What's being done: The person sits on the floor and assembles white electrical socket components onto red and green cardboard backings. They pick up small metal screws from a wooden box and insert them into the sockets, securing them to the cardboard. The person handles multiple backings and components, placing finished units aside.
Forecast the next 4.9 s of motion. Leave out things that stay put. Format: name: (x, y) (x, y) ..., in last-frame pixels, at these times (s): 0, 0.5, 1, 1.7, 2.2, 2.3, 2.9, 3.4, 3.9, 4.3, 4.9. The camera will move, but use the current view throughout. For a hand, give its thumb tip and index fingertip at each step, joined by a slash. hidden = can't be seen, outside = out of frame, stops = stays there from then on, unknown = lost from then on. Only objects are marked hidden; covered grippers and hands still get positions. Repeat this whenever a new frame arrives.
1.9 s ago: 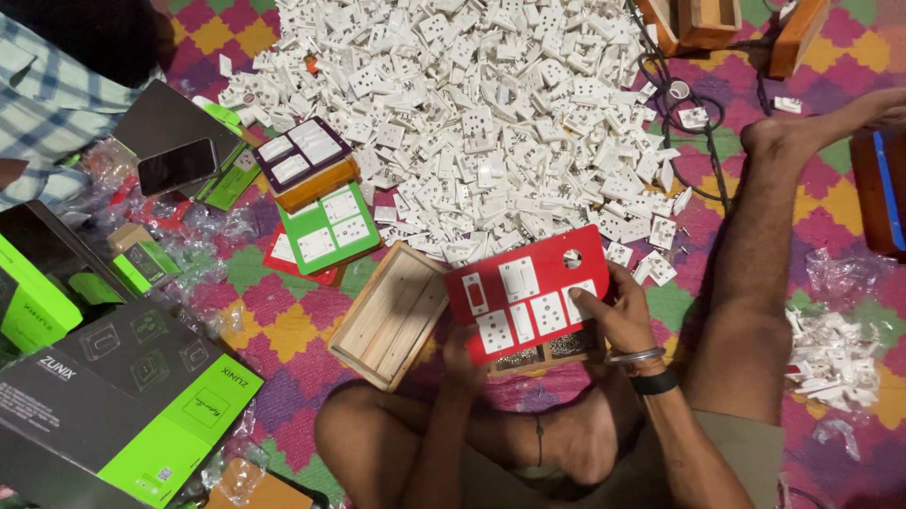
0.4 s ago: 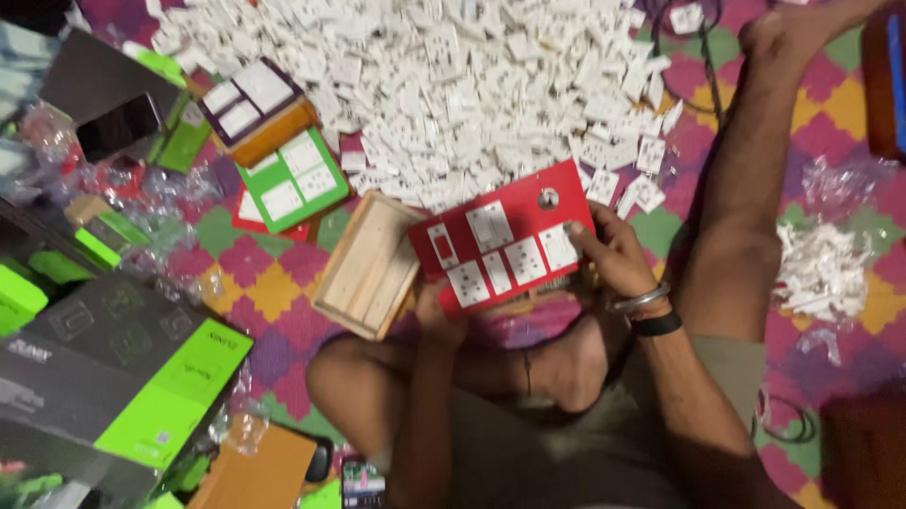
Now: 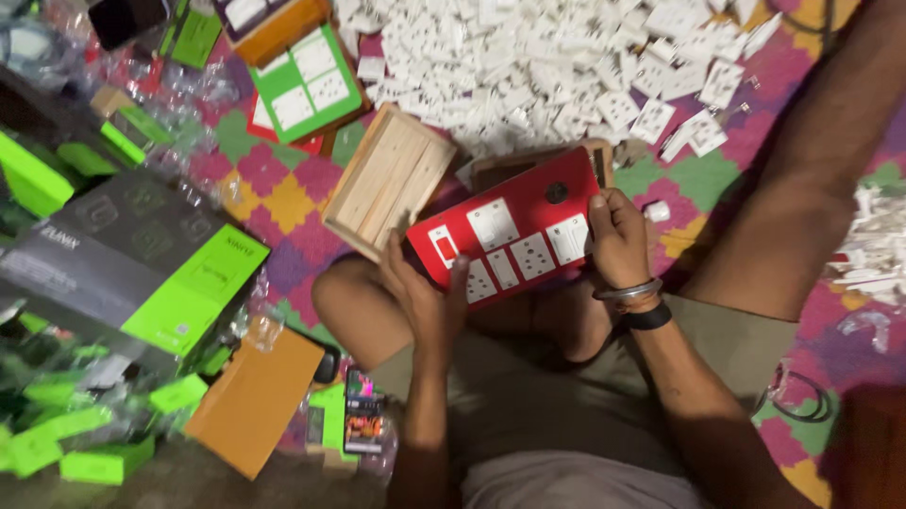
red switchboard panel with white sockets: (507, 230) (503, 261) (500, 258) (529, 241) (523, 285) (481, 269) (464, 320) (476, 285) (489, 291) (495, 298) (496, 297)
left hand: (465, 255)/(413, 221) (544, 266)/(516, 202) (536, 265)/(506, 208) (546, 320)/(588, 261) (480, 297)/(481, 240) (448, 294)/(454, 245) (421, 280)/(433, 250) (422, 282)/(438, 262) (442, 295)/(467, 284) (456, 292)/(484, 280) (454, 293)/(482, 279)
right hand: (595, 199)/(584, 212) (571, 227)/(564, 233) (567, 231)/(560, 232) (589, 204)/(572, 174) (565, 172)/(548, 159) (587, 146)/(574, 128) (519, 256)/(524, 257) (512, 235)/(513, 234) (546, 215)/(545, 213) (508, 239)/(510, 236) (502, 245)/(505, 241)

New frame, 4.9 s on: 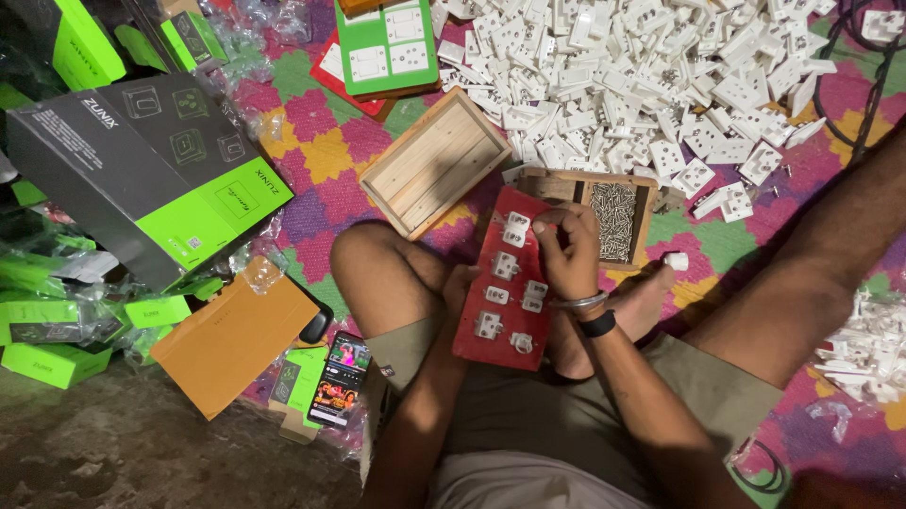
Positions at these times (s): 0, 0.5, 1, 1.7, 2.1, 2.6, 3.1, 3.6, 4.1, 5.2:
red switchboard panel with white sockets: (511, 280) (507, 279) (487, 262) (479, 260) (487, 265) (496, 266) (507, 271) stops
left hand: (472, 265)/(502, 259) (466, 266)/(497, 257) (434, 259)/(462, 249) (432, 261)/(457, 248) (442, 261)/(472, 249) (460, 266)/(488, 256) (476, 269)/(499, 261) (479, 269)/(505, 257) stops
right hand: (538, 226)/(542, 224) (551, 242)/(534, 230) (562, 225)/(561, 221) (546, 243)/(550, 246) (539, 242)/(546, 240) (548, 233)/(546, 236) (532, 242)/(528, 235) (531, 241)/(526, 235) (525, 245)/(525, 233) (524, 244)/(526, 238)

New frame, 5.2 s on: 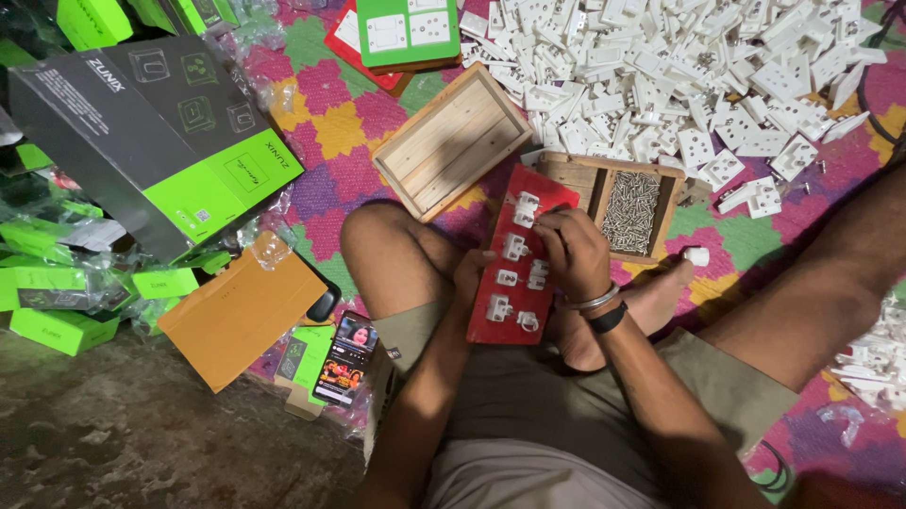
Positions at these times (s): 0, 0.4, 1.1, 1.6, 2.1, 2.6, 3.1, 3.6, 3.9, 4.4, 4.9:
red switchboard panel with white sockets: (521, 256) (521, 254) (518, 256) (517, 253) (519, 255) (522, 252) (522, 249) (481, 238) (484, 244) (493, 245) (515, 257)
left hand: (490, 252)/(520, 242) (489, 251)/(520, 244) (480, 246)/(511, 234) (480, 245)/(516, 233) (480, 244)/(513, 233) (483, 244)/(516, 230) (485, 243)/(517, 232) (430, 238)/(453, 224) (436, 242)/(460, 227) (450, 247)/(479, 235) (484, 262)/(509, 236)
right hand: (540, 227)/(543, 221) (550, 213)/(554, 225) (545, 239)/(532, 228) (548, 233)/(534, 227) (549, 233)/(539, 227) (545, 235)/(537, 227) (552, 232)/(542, 222) (570, 224)/(571, 218) (547, 223)/(548, 222) (554, 226)/(553, 222) (585, 207)/(585, 200)

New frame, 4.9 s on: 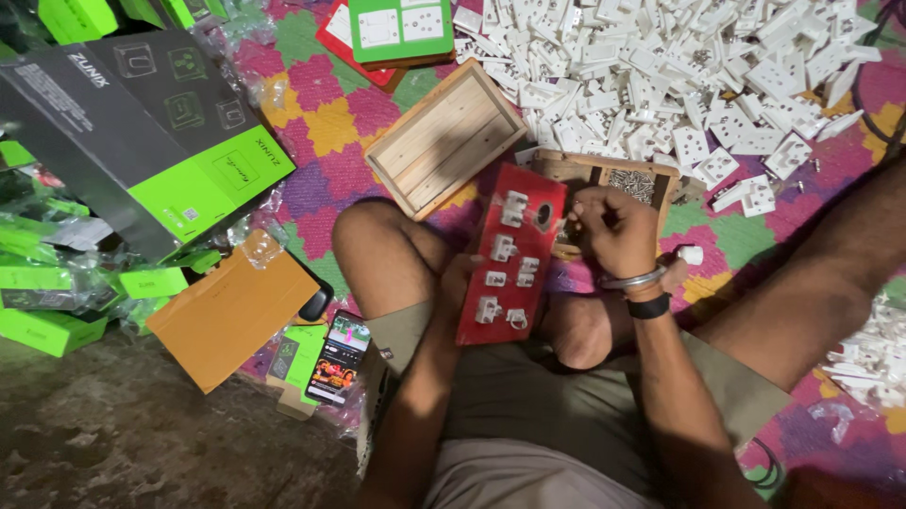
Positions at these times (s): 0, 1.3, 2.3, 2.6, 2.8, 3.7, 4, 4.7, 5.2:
red switchboard panel with white sockets: (510, 256) (525, 278) (535, 282) (535, 281) (535, 279) (475, 240) (479, 246) (522, 268) (527, 271)
left hand: (478, 261)/(503, 236) (512, 280)/(540, 227) (529, 289)/(549, 230) (524, 288)/(551, 231) (520, 285)/(549, 237) (419, 248)/(442, 226) (424, 249)/(443, 243) (498, 273)/(537, 262) (509, 277)/(537, 235)
right hand: (579, 206)/(579, 199) (553, 222)/(558, 218) (572, 214)/(595, 207) (570, 214)/(597, 200) (582, 204)/(604, 189) (580, 213)/(580, 211) (558, 226)/(560, 230) (546, 233)/(546, 222) (551, 238)/(549, 227)

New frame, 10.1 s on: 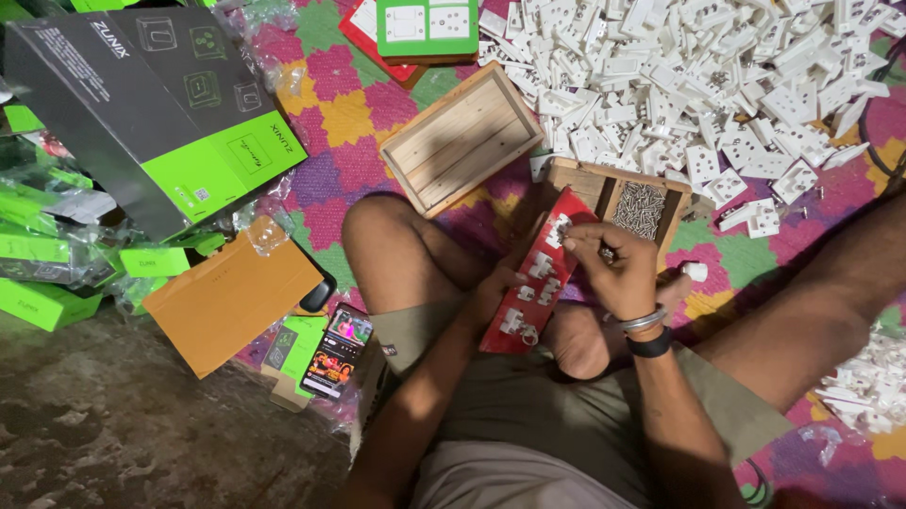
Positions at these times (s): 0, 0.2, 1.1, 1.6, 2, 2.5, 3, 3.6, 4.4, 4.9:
red switchboard panel with white sockets: (539, 273) (538, 276) (538, 276) (537, 277) (538, 281) (536, 282) (536, 285) (598, 275) (487, 138) (482, 106)
empty shallow wooden box: (462, 139) (462, 139) (462, 139) (462, 139) (462, 139) (462, 139) (462, 139) (462, 139) (462, 139) (466, 117)
left hand: (522, 281)/(544, 222) (521, 284)/(545, 223) (524, 286)/(545, 221) (523, 286)/(546, 223) (526, 290)/(550, 228) (529, 294)/(551, 232) (527, 295)/(552, 230) (587, 351)/(571, 237) (501, 189)/(463, 97) (496, 176)/(459, 70)
right hand: (570, 243)/(572, 233) (563, 246)/(563, 234) (558, 242)/(560, 234) (554, 242)/(561, 237) (560, 234)/(576, 229) (563, 236)/(584, 232) (561, 240)/(584, 229) (620, 289)/(636, 203) (685, 219)/(719, 179) (677, 212)/(694, 184)

